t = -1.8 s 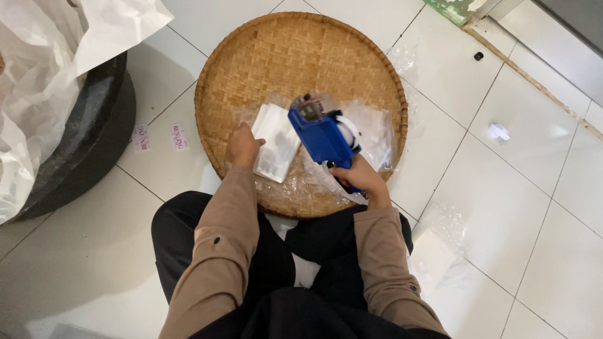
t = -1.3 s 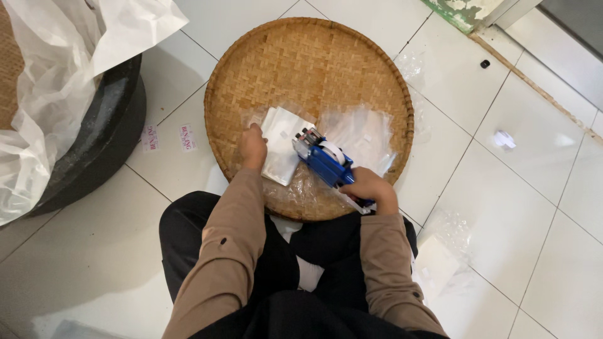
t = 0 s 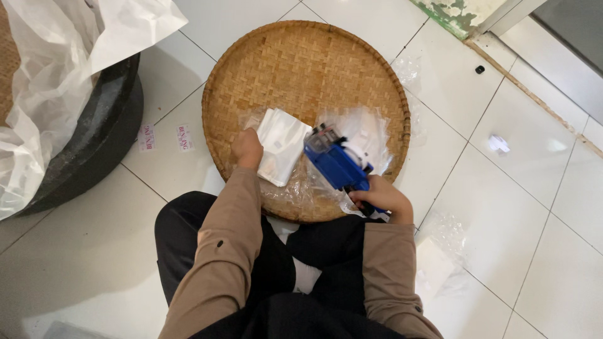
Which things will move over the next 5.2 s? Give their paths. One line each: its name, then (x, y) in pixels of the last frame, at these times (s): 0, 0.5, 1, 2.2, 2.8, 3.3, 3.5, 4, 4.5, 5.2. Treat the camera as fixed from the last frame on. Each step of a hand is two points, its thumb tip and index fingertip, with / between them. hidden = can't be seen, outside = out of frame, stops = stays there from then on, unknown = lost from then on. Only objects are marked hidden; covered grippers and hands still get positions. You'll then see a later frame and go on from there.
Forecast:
blue price label gun: (336, 162) (408, 132) (308, 151) (445, 248) stops
neat stack of plastic bags: (281, 147) (281, 152) (274, 154) (269, 143) (282, 145) (286, 149) (311, 139) (307, 151) (308, 135) (290, 132)
left hand: (257, 142)/(253, 136) (288, 125)/(287, 120) (267, 153)/(250, 135) (313, 138)/(307, 136) (260, 141)/(237, 129) (272, 145)/(258, 141) (259, 153)/(238, 136) (283, 128)/(288, 127) (301, 147)/(299, 127) (283, 153)/(274, 123)
right hand: (351, 195)/(353, 192) (391, 173)/(386, 166) (324, 184)/(328, 182) (421, 265)/(452, 275) (290, 146)/(294, 156) (289, 144)/(290, 139) (314, 144)/(316, 134) (316, 155)/(316, 133) (310, 146)/(313, 129) (281, 154)/(299, 129)

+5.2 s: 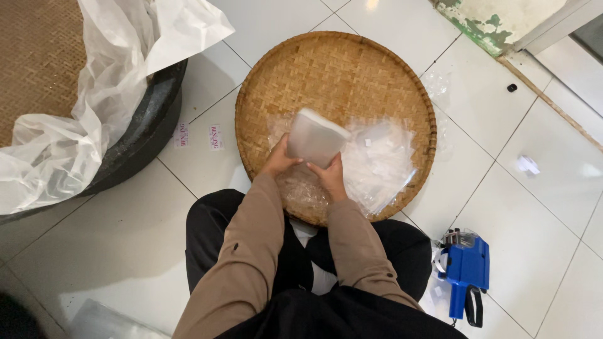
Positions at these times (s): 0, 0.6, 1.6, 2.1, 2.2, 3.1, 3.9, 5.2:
neat stack of plastic bags: (316, 139) (316, 137) (332, 294) (367, 247) (373, 234) (370, 214) (379, 202) (374, 185)
clear plastic wrapper bag: (297, 179) (297, 179) (297, 179) (301, 159) (302, 157) (389, 130) (439, 125) (364, 120)
left hand: (307, 159)/(301, 130) (307, 162)/(299, 134) (311, 292)/(328, 274) (308, 185)/(311, 179) (310, 183)/(316, 179) (361, 176)/(370, 167) (376, 210)/(388, 191) (360, 157)/(359, 139)
right hand: (305, 160)/(325, 137) (312, 158)/(324, 141) (361, 307)/(352, 279) (386, 285)/(386, 271) (388, 270)/(396, 254) (382, 248)/(389, 231) (389, 241)/(397, 226) (382, 225)/(386, 213)

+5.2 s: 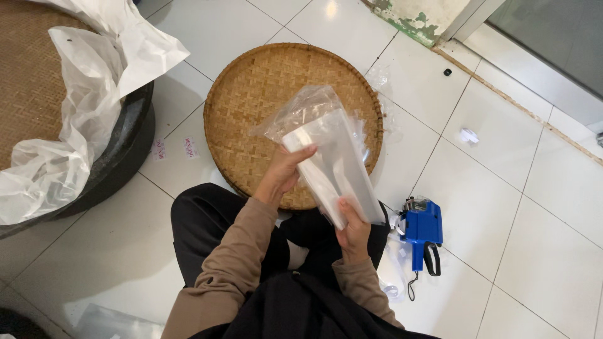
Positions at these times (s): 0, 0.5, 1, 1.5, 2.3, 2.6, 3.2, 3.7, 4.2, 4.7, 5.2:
neat stack of plastic bags: (334, 171) (331, 174) (331, 179) (329, 175) (320, 171) (377, 191) (398, 249) stops
clear plastic wrapper bag: (300, 113) (283, 115) (287, 117) (271, 110) (324, 174) (384, 198) (399, 248) stops
round woven bamboo tray: (293, 126) (293, 126) (293, 126) (293, 126) (293, 126) (293, 126) (292, 127) (297, 125) (338, 125) (359, 126) (341, 131)
round woven bamboo tray: hidden hidden hidden hidden hidden hidden hidden hidden (309, 52) (339, 51) (339, 51)
left hand: (312, 147)/(312, 133) (306, 150)/(306, 128) (300, 158)/(301, 135) (317, 178)/(327, 172) (332, 198)/(338, 194) (371, 235)/(378, 240) (246, 175)/(220, 181) (250, 181)/(234, 183) (273, 149)/(278, 154) (317, 163)/(303, 161) (266, 126)/(242, 122)
right hand: (342, 204)/(345, 193) (336, 206)/(335, 196) (339, 212)/(340, 204) (341, 208)/(346, 194) (364, 191)/(378, 178) (409, 232)/(413, 221) (434, 293)/(460, 292) (361, 167)/(378, 168) (380, 184)/(380, 176) (393, 184)/(397, 176) (386, 159)/(401, 154)

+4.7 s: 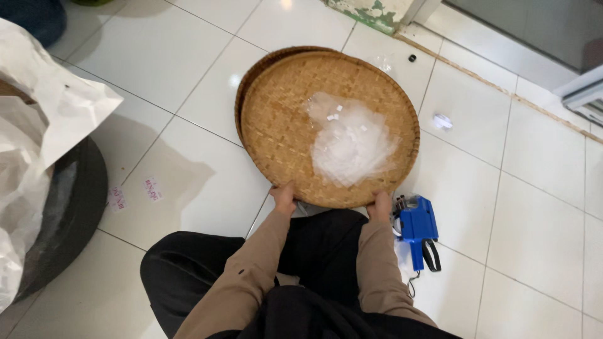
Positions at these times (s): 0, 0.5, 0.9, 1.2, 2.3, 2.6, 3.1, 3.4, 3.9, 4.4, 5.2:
loose pile of labeled plastic bags: (351, 143) (351, 143) (306, 138) (305, 135) (299, 135) (179, 179) (118, 313) outside (97, 335) outside outside
round woven bamboo tray: (330, 129) (312, 137) (312, 137) (312, 137) (310, 132) (315, 125) (317, 117) stops
large black basin: (47, 198) (47, 198) (47, 198) (47, 198) (47, 198) (47, 198) (47, 198) (47, 198) (47, 198) (47, 198) outside
single clear labeled bag: (325, 108) (325, 108) (325, 108) (325, 108) (325, 108) (325, 108) (321, 154) (320, 155) (229, 179) (85, 329) hidden
left hand: (292, 175)/(277, 174) (231, 146)/(204, 146) (312, 188)/(313, 188) (315, 183)/(287, 194) (281, 160)/(281, 157) (173, 221)/(173, 214) (128, 321)/(124, 317) (150, 332)/(142, 333) (160, 316)/(146, 321) (168, 333)/outside outside
right hand: (373, 184)/(375, 173) (362, 159)/(376, 152) (322, 123)/(359, 106) (325, 162)/(315, 122) (375, 173)/(401, 171) (374, 171)/(378, 161) (310, 162)/(338, 137) (321, 152)/(327, 147) (244, 188)/(240, 184) (87, 301)/(99, 267) (40, 171)/(47, 174)

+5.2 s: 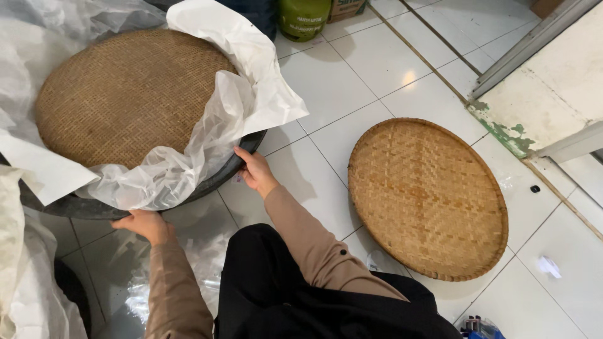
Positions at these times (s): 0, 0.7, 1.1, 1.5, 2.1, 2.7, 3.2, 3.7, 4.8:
large black basin: (132, 113) (166, 138) (188, 154) (213, 158) (236, 155) (243, 166) (259, 171) (260, 179) (260, 179)
brown woven bamboo sieve: (134, 100) (134, 100) (134, 100) (134, 100) (134, 100) (134, 100) (134, 100) (134, 100) (279, 108)
left hand: (124, 192)/(107, 207) (158, 227)/(167, 231) (171, 243)/(176, 240) (167, 241)/(170, 243) (188, 252)/(174, 243) (172, 253)/(162, 235) (191, 245)/(158, 239) (220, 167)/(204, 151) (125, 121)/(161, 112)
right hand: (231, 140)/(230, 142) (273, 177)/(269, 176) (293, 205)/(288, 201) (298, 231)/(292, 222) (347, 140)/(356, 126) (357, 186)/(346, 181) (345, 232)/(336, 223) (359, 184)/(354, 178) (401, 108)/(395, 101)

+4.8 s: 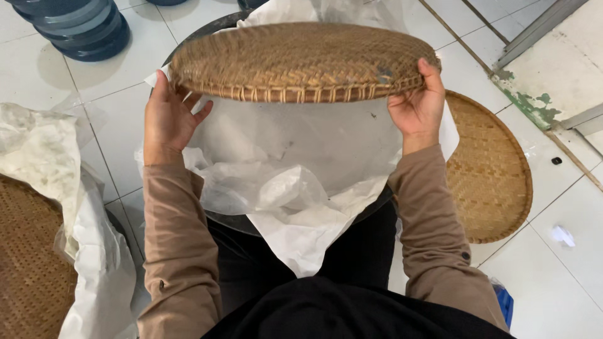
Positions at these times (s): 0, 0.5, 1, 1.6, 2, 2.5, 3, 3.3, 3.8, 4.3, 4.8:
brown woven bamboo sieve: (301, 64) (457, 45) outside outside (557, 278) stops
white floral paper sheet: (297, 179) (297, 179) (297, 179) (297, 179) (297, 179) (279, 78) (276, 46) (297, 130) (286, 114) (273, 104) (291, 100)
crumpled translucent plastic sheet: (269, 165) (269, 165) (269, 165) (269, 165) (269, 165) (111, 143) (134, 152) (272, 66) (401, 44) (400, 55) (402, 50)
left hand: (160, 75)/(191, 69) (286, 232)/(292, 171) (268, 281)/(293, 215) (262, 238)/(290, 212) (251, 230)/(274, 213) (174, 76)/(180, 76) (188, 86)/(191, 97) (212, 129)/(211, 135) (171, 107)/(162, 111) (297, 99)/(281, 66) (309, 116)/(292, 94)
right hand: (422, 64)/(416, 57) (596, 97)/(579, 88) outside outside (471, 267)/(501, 256) (398, 163)/(410, 150) (370, 35)/(443, 12) (377, 57)/(396, 36) (397, 120)/(394, 115) (374, 120)/(394, 112) (374, 152)/(375, 144)

